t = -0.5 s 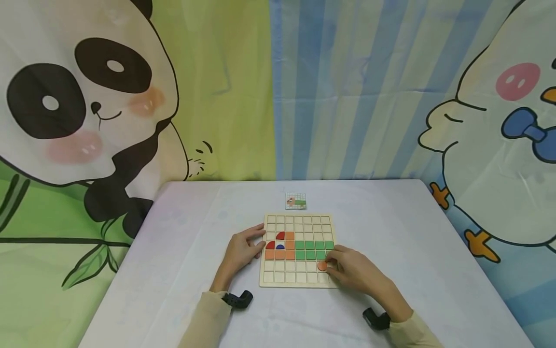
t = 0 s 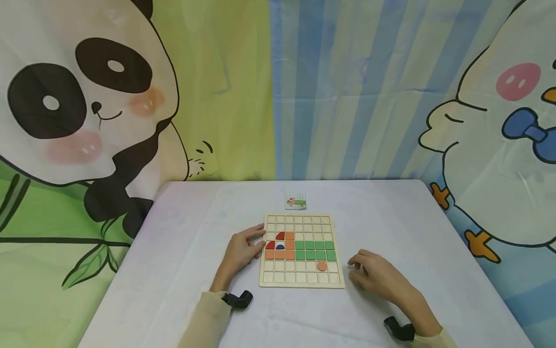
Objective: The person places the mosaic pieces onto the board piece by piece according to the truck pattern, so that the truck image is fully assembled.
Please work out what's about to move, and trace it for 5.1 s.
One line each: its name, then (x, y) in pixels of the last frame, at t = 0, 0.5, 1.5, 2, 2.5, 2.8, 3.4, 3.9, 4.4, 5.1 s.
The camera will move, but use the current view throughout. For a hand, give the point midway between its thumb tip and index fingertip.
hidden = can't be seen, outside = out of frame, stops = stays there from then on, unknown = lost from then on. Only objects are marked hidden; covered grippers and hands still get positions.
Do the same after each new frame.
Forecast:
orange round mosaic piece: hidden (363, 284) (363, 284) (358, 280) (342, 272) (329, 269) (307, 266) (289, 266) (281, 264) (281, 264)
right hand: (348, 273) (358, 286) (361, 289) (355, 285) (339, 275) (325, 272) (303, 270) (285, 269) (277, 268) (277, 269)

